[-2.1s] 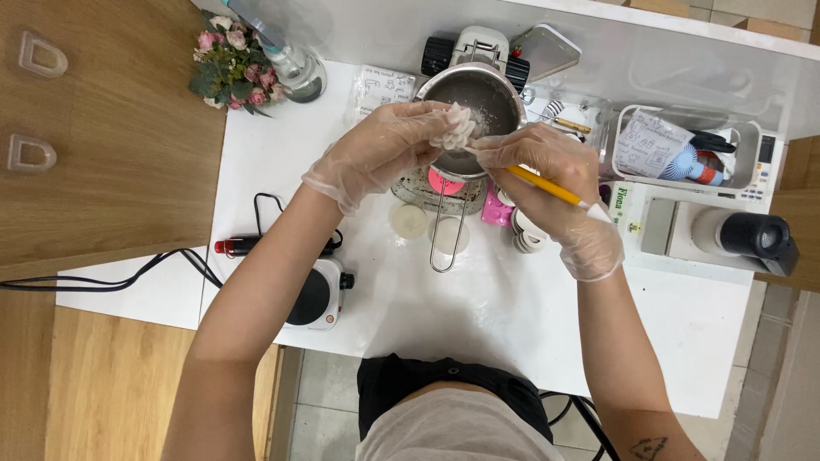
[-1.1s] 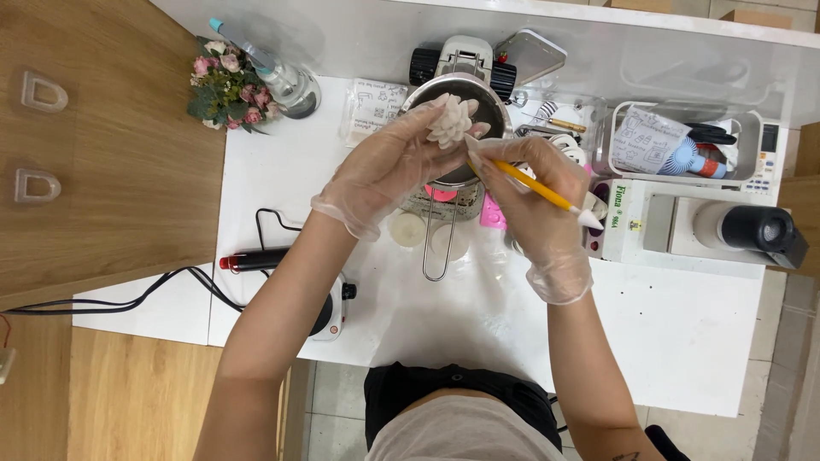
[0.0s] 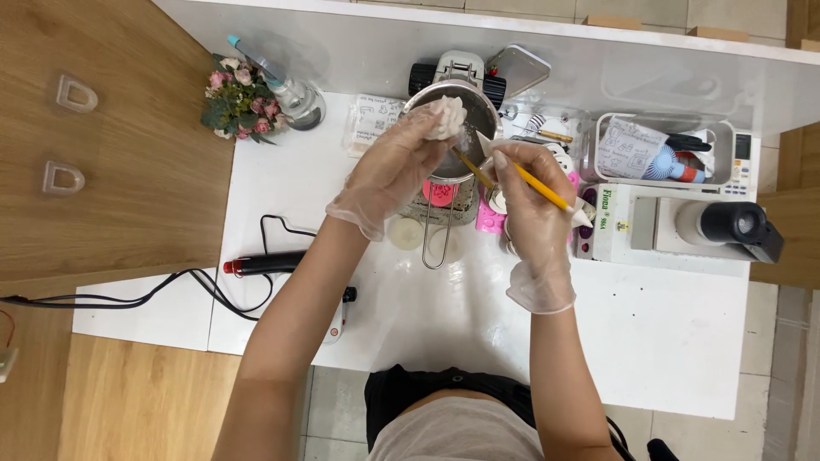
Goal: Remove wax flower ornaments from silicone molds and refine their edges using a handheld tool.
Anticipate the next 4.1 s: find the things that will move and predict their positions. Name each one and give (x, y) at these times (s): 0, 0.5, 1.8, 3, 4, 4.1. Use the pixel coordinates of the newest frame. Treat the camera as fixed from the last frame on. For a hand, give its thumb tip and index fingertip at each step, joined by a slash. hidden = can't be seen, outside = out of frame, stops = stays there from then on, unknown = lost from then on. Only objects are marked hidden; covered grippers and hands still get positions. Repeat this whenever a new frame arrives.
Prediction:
white wax flower: (446, 118) (438, 116) (458, 180) (447, 148) stops
yellow-handled carving tool: (536, 183) (545, 226) (505, 233) (473, 191) stops
left hand: (431, 113)/(445, 108) (426, 120)/(441, 97) (433, 153)/(467, 136) (428, 116)/(455, 130) (430, 126)/(455, 137) (430, 127)/(455, 137)
right hand: (498, 159)/(497, 151) (518, 226)/(541, 137) (489, 233)/(493, 194) (466, 196)/(469, 162) stops

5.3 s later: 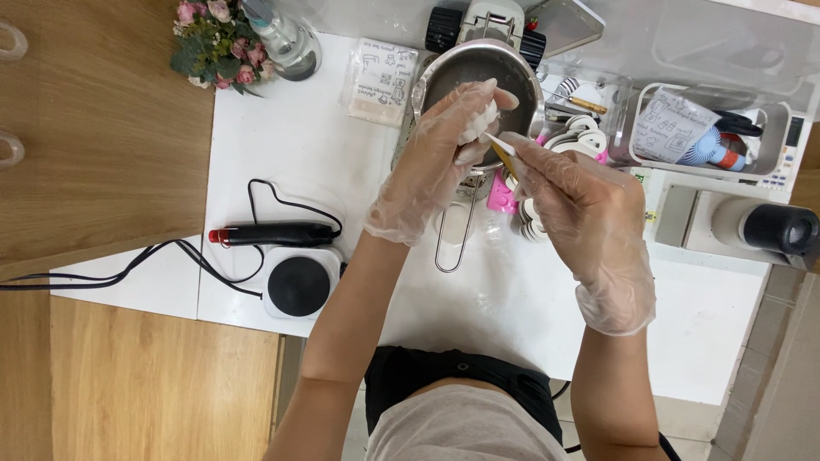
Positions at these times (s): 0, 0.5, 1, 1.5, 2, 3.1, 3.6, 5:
white wax flower: (480, 120) (484, 122) (495, 125) (494, 124) (491, 126) (487, 117) (499, 118) (485, 98)
yellow-handled carving tool: (528, 164) (528, 164) (543, 166) (538, 162) (535, 163) (543, 156) (552, 152) (580, 166)
left hand: (496, 120)/(516, 94) (489, 96)/(509, 110) (502, 157)/(528, 92) (506, 125)/(531, 98) (500, 95)/(521, 116) (473, 75)/(514, 109) (472, 83)/(516, 72) (474, 97)/(490, 64)
right hand: (522, 171)/(520, 137) (525, 172)/(522, 136) (536, 175)/(531, 138) (533, 175)/(525, 136) (521, 168)/(528, 146) (529, 162)/(533, 135) (537, 153)/(541, 126) (553, 156)/(560, 124)

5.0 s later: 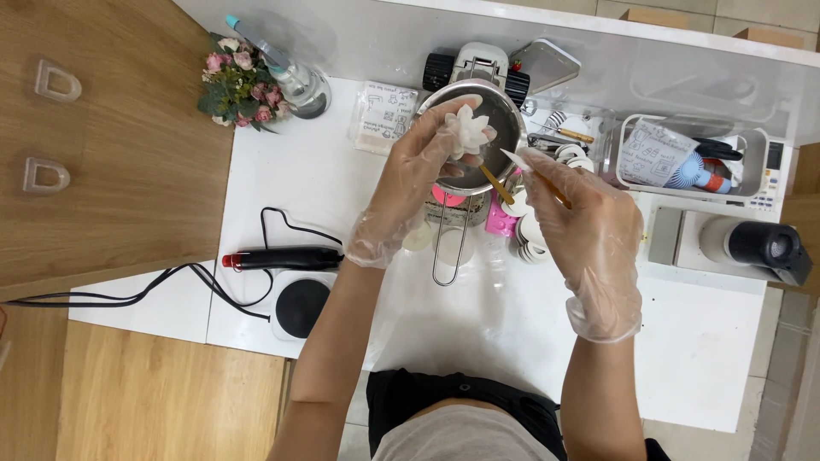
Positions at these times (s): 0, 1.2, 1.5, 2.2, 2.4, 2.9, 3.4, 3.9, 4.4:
white wax flower: (468, 133) (469, 212) (462, 213) (466, 218) (466, 221) (463, 206) (448, 115) (472, 148) (472, 148)
yellow-handled carving tool: (551, 187) (565, 228) (570, 237) (571, 237) (571, 236) (569, 233) (568, 234) (576, 226) (573, 211)
gold metal spoon: (493, 181) (493, 181) (493, 181) (493, 181) (493, 181) (493, 181) (493, 181) (493, 181) (467, 182)
left hand: (456, 131)/(470, 105) (446, 151)/(470, 97) (447, 146)/(461, 96) (453, 151)/(467, 98) (459, 161)/(466, 97) (456, 154)/(463, 97) (438, 107)/(443, 73) (421, 110)/(458, 74) (433, 150)/(459, 147)
right hand: (527, 178)/(531, 152) (540, 226)/(545, 195) (546, 235)/(551, 203) (547, 237)/(551, 207) (548, 237)/(551, 207) (546, 233)/(552, 206) (550, 234)/(550, 206) (561, 226)/(563, 198) (556, 210)/(559, 186)

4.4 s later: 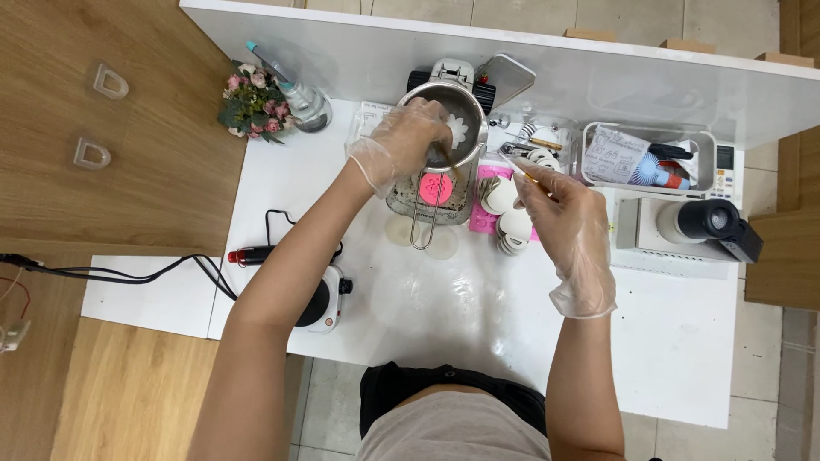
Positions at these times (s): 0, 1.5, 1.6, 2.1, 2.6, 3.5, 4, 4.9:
white wax flower: (455, 131) (455, 131) (455, 131) (467, 148) (456, 107) (453, 102) (452, 107) (427, 113)
yellow-handled carving tool: (536, 183) (547, 169) (558, 191) (578, 232) (499, 148) (508, 185) (527, 194) (520, 189)
gold metal spoon: (446, 159) (374, 167) stops
left hand: (423, 155)/(445, 151) (462, 119)/(456, 118) (453, 119)/(475, 97) (457, 163)/(469, 140) (460, 117)/(458, 107) (442, 125)/(465, 93) (442, 140)/(461, 101) (425, 152)/(441, 107)
right hand: (520, 181)/(523, 166) (536, 168)/(542, 159) (548, 190)/(554, 183) (569, 228)/(572, 223) (491, 155)/(497, 138) (499, 190)/(499, 176) (518, 196)/(519, 183) (511, 195)/(513, 182)

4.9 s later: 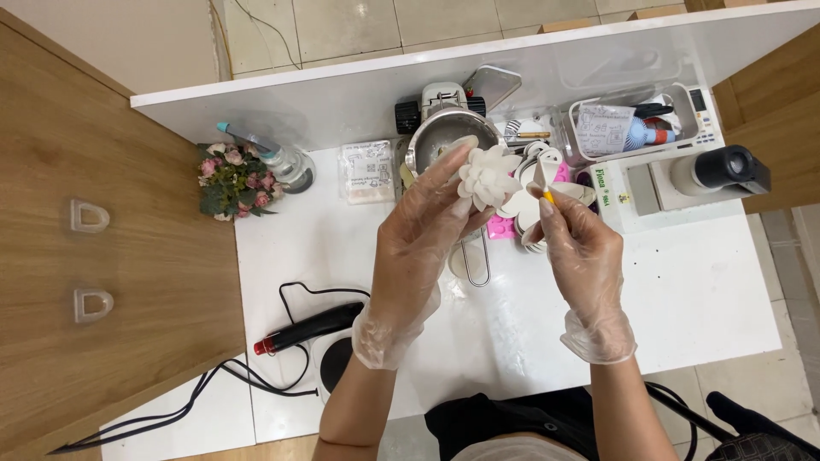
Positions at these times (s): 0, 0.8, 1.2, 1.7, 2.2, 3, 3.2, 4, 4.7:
white wax flower: (488, 177) (507, 242) (565, 281) (688, 342) (661, 385) (630, 365) (603, 333) (580, 321) (576, 322)
yellow-handled carving tool: (550, 200) (560, 212) (607, 237) (761, 275) (741, 321) (703, 304) (673, 272) (648, 271) (643, 274)
left hand: (463, 203)/(465, 148) (499, 281)/(469, 201) (559, 346)/(525, 245) (676, 426)/(640, 292) (635, 441)/(620, 327) (621, 424)/(576, 302) (599, 387)/(554, 271) (571, 363)/(539, 275) (570, 353)/(541, 282)
right hand: (545, 210)/(537, 193) (553, 222)/(539, 199) (621, 225)/(569, 201) (763, 286)/(708, 244) (745, 356)/(670, 289) (688, 314)/(656, 288) (666, 281)/(626, 262) (626, 286)/(597, 256) (611, 294)/(588, 257)

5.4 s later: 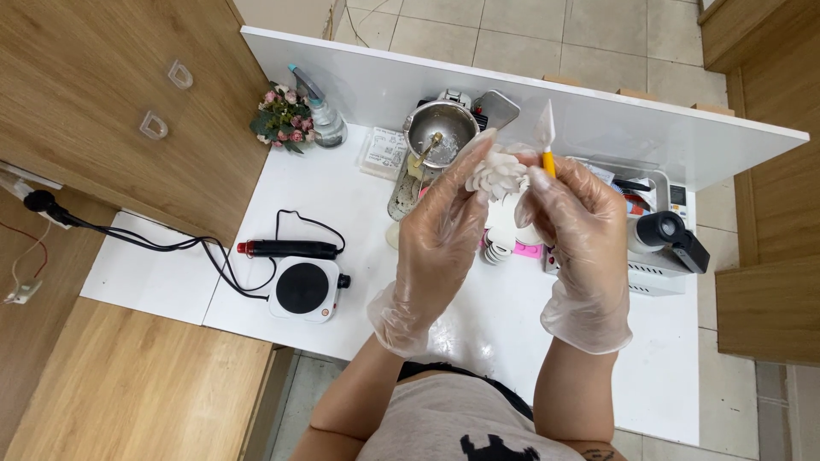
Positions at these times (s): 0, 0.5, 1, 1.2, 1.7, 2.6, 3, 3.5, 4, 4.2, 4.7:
white wax flower: (497, 175) (493, 176) (495, 176) (495, 175) (493, 180) (480, 184) (481, 184) (483, 182) (484, 182) (484, 181) (454, 155)
yellow-handled carving tool: (550, 170) (546, 170) (545, 167) (543, 166) (541, 168) (524, 173) (523, 172) (525, 171) (523, 167) (523, 164) (518, 157)
left hand: (483, 200)/(482, 141) (482, 198)/(477, 138) (486, 198)/(479, 140) (482, 196)/(478, 145) (468, 190)/(477, 146) (475, 192)/(477, 151) (471, 191)/(476, 151) (470, 193)/(476, 149) (458, 183)/(474, 152) (459, 187)/(472, 152) (427, 155)/(445, 130)
right hand: (538, 173)/(524, 160) (529, 175)/(519, 160) (531, 171)/(519, 159) (529, 171)/(520, 159) (524, 175)/(516, 160) (505, 178)/(500, 165) (506, 178)/(500, 164) (507, 175)/(501, 161) (509, 172)/(499, 162) (511, 167)/(498, 161) (499, 159)/(496, 157)

